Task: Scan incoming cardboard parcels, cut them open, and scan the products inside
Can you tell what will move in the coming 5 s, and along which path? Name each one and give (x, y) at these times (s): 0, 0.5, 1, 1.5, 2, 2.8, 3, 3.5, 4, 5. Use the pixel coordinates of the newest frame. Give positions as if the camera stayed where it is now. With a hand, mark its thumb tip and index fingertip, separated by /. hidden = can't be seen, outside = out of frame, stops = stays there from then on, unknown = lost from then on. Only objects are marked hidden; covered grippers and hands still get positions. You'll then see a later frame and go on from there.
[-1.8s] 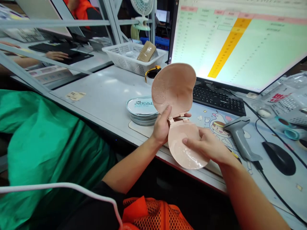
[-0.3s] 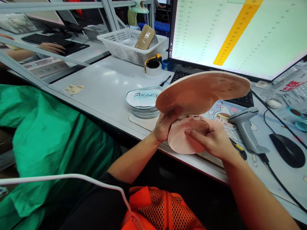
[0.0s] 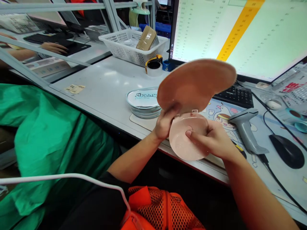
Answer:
beige adhesive bra: (192, 109) (199, 129) (202, 135) (189, 111) (198, 109) (194, 112) (175, 130) hidden hidden hidden
clear oval Sbeauty zip case: (143, 102) (143, 102) (143, 102) (143, 102) (143, 102) (166, 113) (174, 118) (174, 119) (164, 125) (156, 119)
left hand: (180, 103)/(185, 104) (178, 121)/(197, 107) (194, 124)/(187, 112) (166, 109)/(164, 104) (175, 114)/(167, 97) (165, 121)/(157, 100) (174, 127)/(165, 103) (164, 107)/(158, 109) (153, 113)/(149, 101) (160, 96)/(157, 98)
right hand: (187, 132)/(185, 131) (201, 117)/(194, 117) (199, 117)/(198, 116) (219, 101)/(199, 98) (213, 105)/(217, 93) (199, 111)/(210, 100) (182, 121)/(189, 104) (179, 126)/(179, 111) (195, 122)/(193, 123) (187, 123)/(187, 122)

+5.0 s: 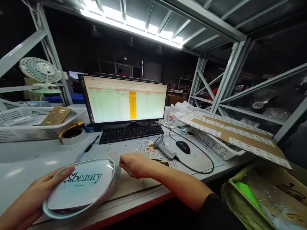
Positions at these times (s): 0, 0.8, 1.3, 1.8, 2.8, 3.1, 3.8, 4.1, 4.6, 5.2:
clear oval Sbeauty zip case: (82, 187) (102, 184) (116, 201) (100, 215) (97, 184) (102, 160) (106, 168) (106, 163) stops
left hand: (84, 163)/(82, 166) (94, 171)/(94, 161) (101, 206)/(121, 174) (99, 215)/(115, 183) (98, 173)/(98, 175) (94, 162)/(98, 158) (97, 166)/(92, 158) (79, 159)/(80, 155) (116, 143)/(113, 136) (122, 138)/(118, 134)
right hand: (120, 170)/(120, 169) (126, 164)/(117, 156) (137, 176)/(128, 177) (136, 176)/(121, 182) (135, 160)/(134, 167) (116, 180)/(114, 187) (102, 187)/(100, 166) (158, 144)/(157, 137) (182, 149)/(181, 142) (184, 150)/(183, 145)

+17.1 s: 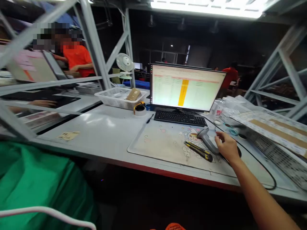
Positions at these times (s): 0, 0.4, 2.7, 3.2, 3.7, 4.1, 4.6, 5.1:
yellow and black utility knife: (198, 151) (198, 151) (198, 151) (198, 151) (198, 151) (201, 151) (198, 133) (196, 136)
grey barcode scanner: (208, 140) (205, 135) (210, 133) stops
right hand: (216, 137)/(215, 134) (202, 138)/(207, 135) (193, 123)/(196, 121) (187, 123)/(189, 120) (195, 127)/(197, 124) (188, 140)/(188, 139) (191, 131)/(187, 127) (189, 134)/(183, 133)

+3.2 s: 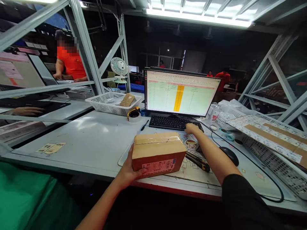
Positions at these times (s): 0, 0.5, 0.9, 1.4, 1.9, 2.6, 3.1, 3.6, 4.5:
yellow and black utility knife: (198, 161) (198, 161) (199, 162) (195, 144) (193, 148) (198, 152) (193, 157) (206, 166) (201, 158)
left hand: (147, 168)/(136, 144) (147, 167)/(142, 153) (148, 168)/(141, 145) (144, 166)/(143, 150) (145, 167)/(143, 152) (142, 167)/(140, 148) (141, 168)/(140, 148) unknown
right hand: (183, 130)/(186, 127) (192, 134)/(194, 131) (185, 149)/(185, 148) (188, 141)/(183, 136) (185, 145)/(179, 143) (189, 148)/(184, 141) (184, 153)/(178, 145) (194, 154)/(191, 145) (187, 146)/(182, 140)

